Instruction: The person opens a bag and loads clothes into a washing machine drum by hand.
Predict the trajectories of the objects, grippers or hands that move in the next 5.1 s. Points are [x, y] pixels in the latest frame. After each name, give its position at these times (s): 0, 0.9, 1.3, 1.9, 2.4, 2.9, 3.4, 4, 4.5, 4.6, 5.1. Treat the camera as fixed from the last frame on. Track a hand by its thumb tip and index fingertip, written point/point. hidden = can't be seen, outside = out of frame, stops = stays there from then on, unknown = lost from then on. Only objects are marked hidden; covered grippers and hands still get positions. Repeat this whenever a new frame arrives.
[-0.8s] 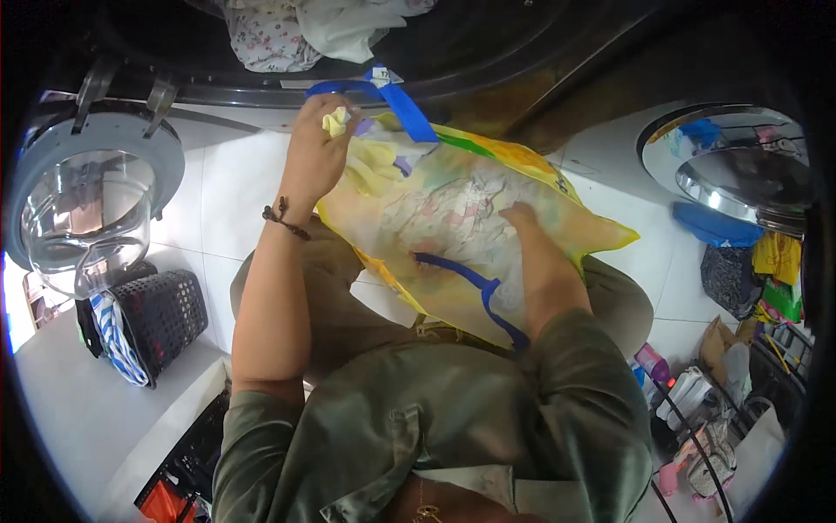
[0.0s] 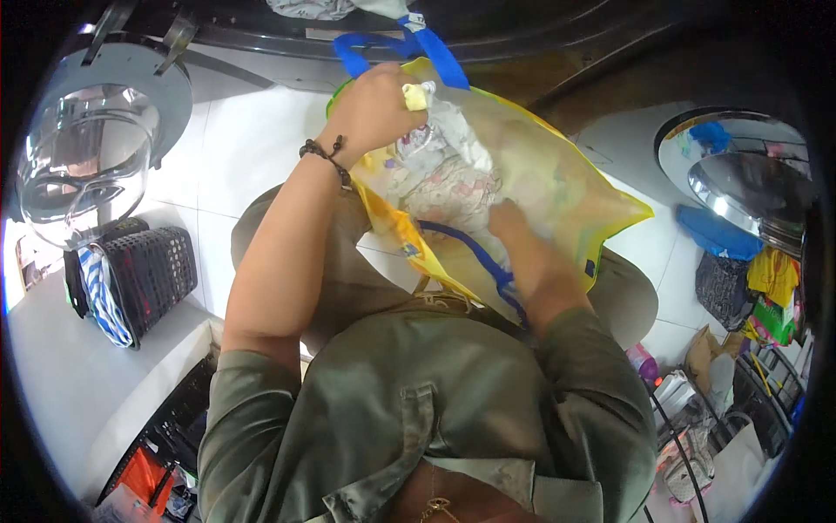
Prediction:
small pale yellow cloth: [415, 97] [340, 69] [361, 62] [360, 32] [359, 47] outside outside stops
white and gray garment: [441, 135] [382, 96] [384, 98] [368, 90] [372, 124] hidden hidden hidden hidden hidden hidden
white garment with pink print: [451, 196] [450, 188] [457, 192] [490, 172] outside [150, 123] outside outside stops
white garment with black line pattern: hidden hidden hidden hidden [495, 154] [495, 154] [495, 154] [495, 154] [495, 154] [481, 143] [395, 86]
small pale pink cloth: hidden hidden hidden hidden hidden hidden [493, 200] [493, 200] [467, 153] [437, 129] [291, 43]
left hand: [424, 113]/[419, 84] [379, 72]/[353, 64] [388, 70]/[361, 61] [391, 51]/[360, 37] [389, 83]/[336, 38] [332, 25]/[327, 3] [295, 10]/outside [449, 65]/[449, 52] [440, 113]/[438, 89] [429, 128]/[428, 93] [311, 46]/[306, 35]
right hand: [489, 215]/[492, 209] [468, 202]/[477, 210] [481, 188]/[494, 189] unknown

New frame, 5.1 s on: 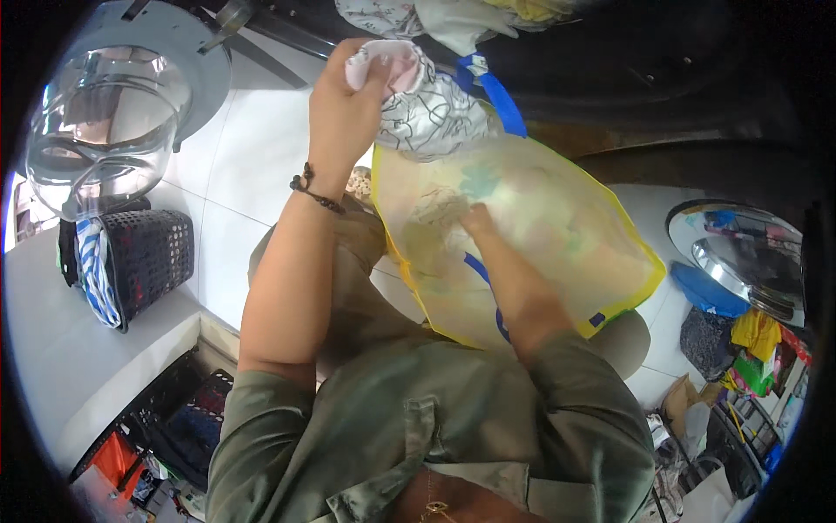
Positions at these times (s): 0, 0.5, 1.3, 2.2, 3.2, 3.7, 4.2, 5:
yellow tote bag with blue handles: [516, 242] [516, 242] [516, 242] [516, 242] [516, 242] [506, 221] [511, 203] [631, 268]
round washing machine door: [120, 111] [120, 111] [120, 111] [120, 111] [120, 111] [122, 119] [123, 124] [160, 96]
white garment with black line pattern: [434, 115] [412, 108] [485, 132] hidden hidden hidden hidden hidden
small pale pink cloth: [383, 65] [343, 64] hidden hidden hidden hidden hidden hidden
small off-white cloth: [441, 220] [435, 216] [377, 152] hidden hidden hidden hidden hidden
white floral garment: [376, 16] [376, 16] [376, 16] outside outside outside outside hidden
plain white garment: [460, 24] [460, 24] [460, 24] [475, 32] hidden hidden hidden hidden
left hand: [384, 66]/[378, 52] [328, 61]/[355, 53] [456, 93]/[444, 54] [274, 65]/[305, 45] unknown
right hand: [460, 209]/[469, 213] [433, 232]/[446, 233] [475, 110]/[455, 63] [442, 25]/[409, 10] outside [616, 202]/[626, 184] [663, 272]/[668, 268] [590, 390]/[586, 387]

